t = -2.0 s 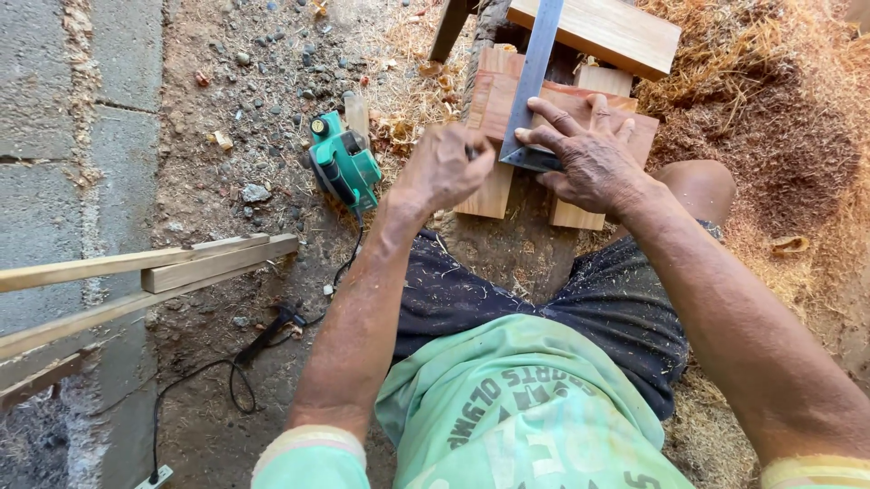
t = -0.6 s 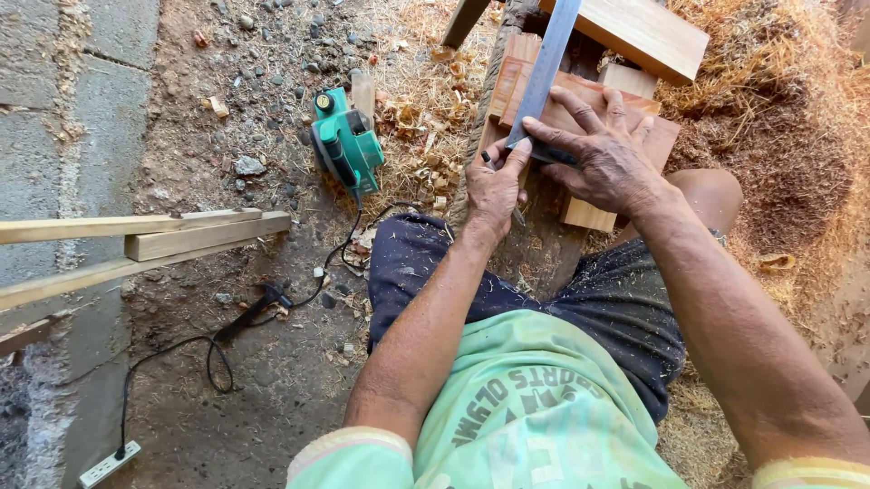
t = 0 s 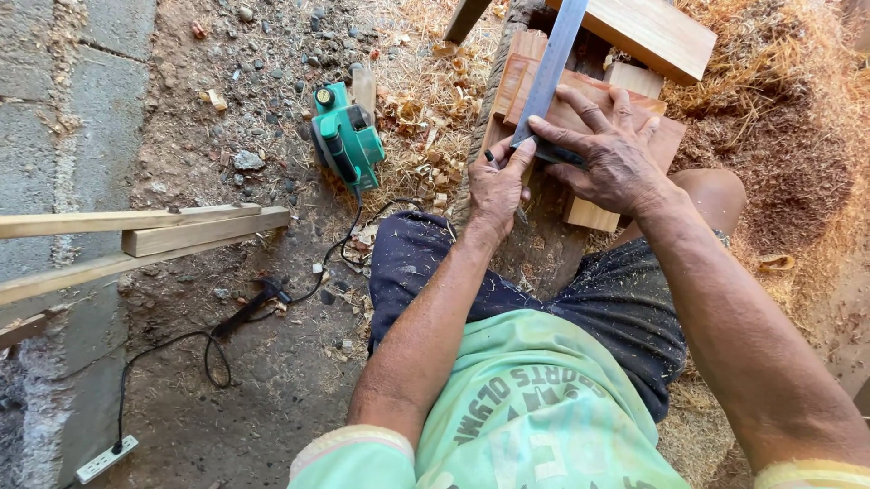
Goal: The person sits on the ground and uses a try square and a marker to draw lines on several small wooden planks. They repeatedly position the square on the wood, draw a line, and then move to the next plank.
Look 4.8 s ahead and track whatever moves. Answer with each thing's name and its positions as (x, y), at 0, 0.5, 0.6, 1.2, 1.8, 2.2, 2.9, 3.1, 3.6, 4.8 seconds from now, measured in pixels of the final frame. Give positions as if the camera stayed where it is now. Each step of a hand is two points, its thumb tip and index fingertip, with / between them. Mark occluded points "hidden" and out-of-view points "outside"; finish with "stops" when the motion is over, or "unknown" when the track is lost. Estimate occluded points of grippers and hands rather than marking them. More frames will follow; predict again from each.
metal try square: (544, 82) (544, 81) (544, 81) (545, 84) (554, 91) (554, 87) (591, 82) (630, 70) (644, 73) (661, 122)
white pen with black cap: (504, 185) (504, 184) (504, 184) (477, 190) (515, 99) (492, 137) (528, 155) (539, 160) (564, 172) (618, 242)
left hand: (529, 142)/(530, 135) (528, 143)/(529, 136) (528, 143)/(529, 136) (485, 137)/(490, 143) (537, 73)/(533, 77) (509, 128)/(503, 146) (506, 156)/(510, 176) (587, 178)/(591, 136) (598, 179)/(610, 158) (578, 180)/(643, 166)
right hand: (552, 181)/(534, 130) (551, 181)/(533, 130) (550, 181)/(532, 130) (552, 180)/(534, 129) (555, 191)/(536, 140) (553, 188)/(536, 137) (579, 170)/(593, 141) (606, 168)/(607, 152) (607, 182)/(600, 165) (646, 180)/(632, 173)

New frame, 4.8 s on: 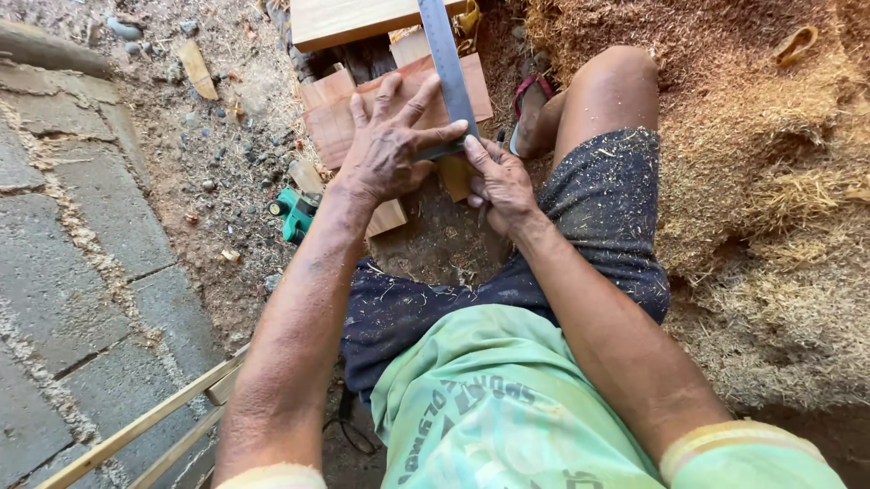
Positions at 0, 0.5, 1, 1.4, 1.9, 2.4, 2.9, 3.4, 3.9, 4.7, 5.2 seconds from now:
metal try square: (451, 82) (456, 84) (455, 84) (454, 84) (446, 77) (444, 63) (442, 62) (232, 110) (243, 128) (303, 69) (390, 36)
white pen with black cap: (483, 211) (487, 207) (488, 207) (492, 211) (532, 77) (483, 59) (523, 142) (508, 56) (478, 81) (497, 66) (483, 57)
reddish wooden plank: (400, 111) (400, 111) (400, 111) (400, 111) (400, 111) (400, 111) (400, 111) (400, 111) (361, 119) (368, 114) (362, 120)
left hand: (421, 174)/(464, 129) (428, 173)/(468, 130) (427, 174)/(466, 130) (422, 170)/(462, 130) (417, 162)/(459, 128) (412, 159)/(458, 122) (411, 157)/(456, 124) (282, 175)/(274, 182) (301, 169)/(283, 187) (346, 161)/(328, 128) (394, 139)/(410, 94)
right hand: (472, 142)/(459, 141) (474, 138)/(458, 145) (474, 138)/(461, 145) (474, 155)/(469, 141) (543, 74)/(524, 61) (474, 54)/(469, 40) (518, 131)/(510, 143) (488, 68)/(485, 73) (445, 93)/(439, 66) (453, 59)/(454, 68) (468, 65)/(462, 66)

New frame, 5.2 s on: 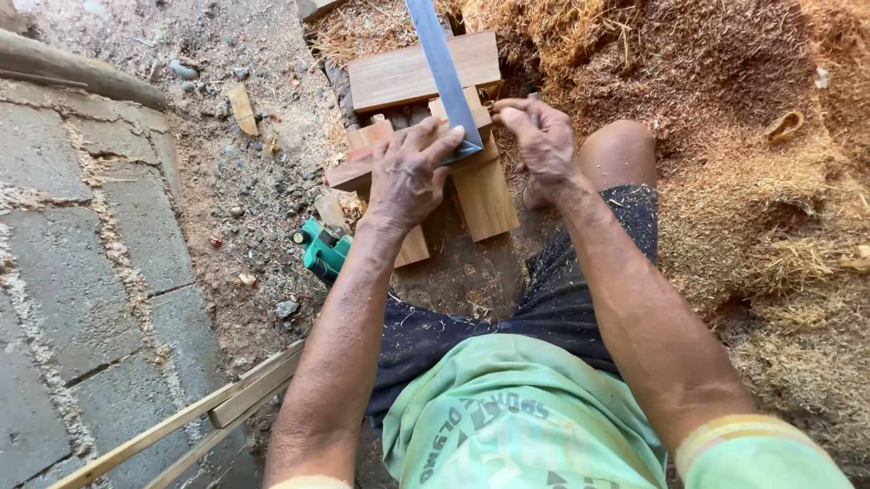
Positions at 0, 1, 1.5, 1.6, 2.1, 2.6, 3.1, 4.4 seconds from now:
white pen with black cap: (523, 106) (514, 87) (518, 87) (518, 84) (520, 81) (514, 83) (504, 88) (511, 118)
right hand: (510, 111)/(504, 112) (492, 101)/(500, 88) (499, 96)/(505, 84) (500, 95)/(505, 84) (499, 93)/(506, 84) (495, 96)/(500, 88) (485, 103)/(493, 91) (501, 109)/(502, 101)

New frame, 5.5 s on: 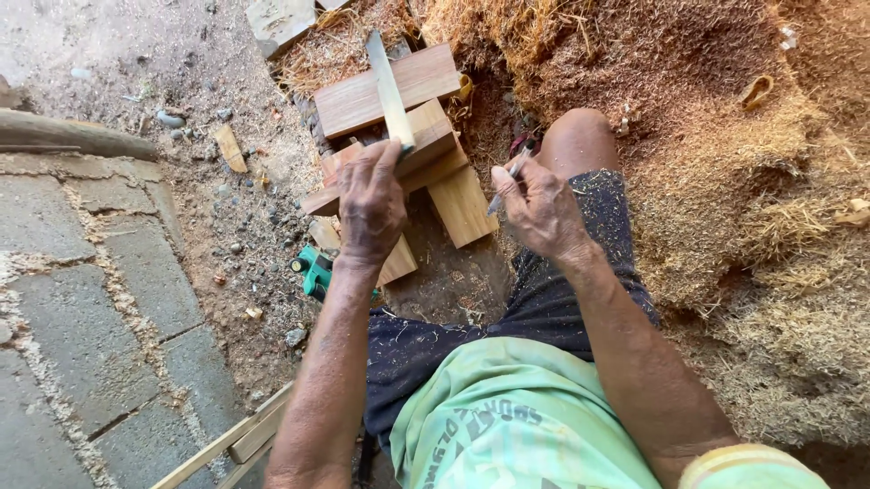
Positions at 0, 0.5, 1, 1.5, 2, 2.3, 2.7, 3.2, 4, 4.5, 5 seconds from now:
metal try square: (393, 103) (295, 219) (346, 154) (340, 163) (349, 173) (344, 175) (347, 178) stops
white pen with black cap: (504, 189) (411, 192) (406, 207) (409, 216) (347, 256) (298, 245) (295, 241) (289, 221) (294, 223) stops
left hand: (390, 176)/(399, 144) (352, 269)/(336, 263) (406, 207)/(398, 207) (405, 232)/(404, 230) (313, 259)/(336, 244) (274, 249)/(274, 244) (277, 235)/(286, 230) (312, 216)/(295, 215) (319, 217)/(300, 218) stops
right hand: (500, 171)/(502, 187) (405, 237)/(394, 183) (415, 222)/(378, 209) (423, 220)/(374, 212) (418, 223)/(380, 210) (415, 219)/(372, 211) stops

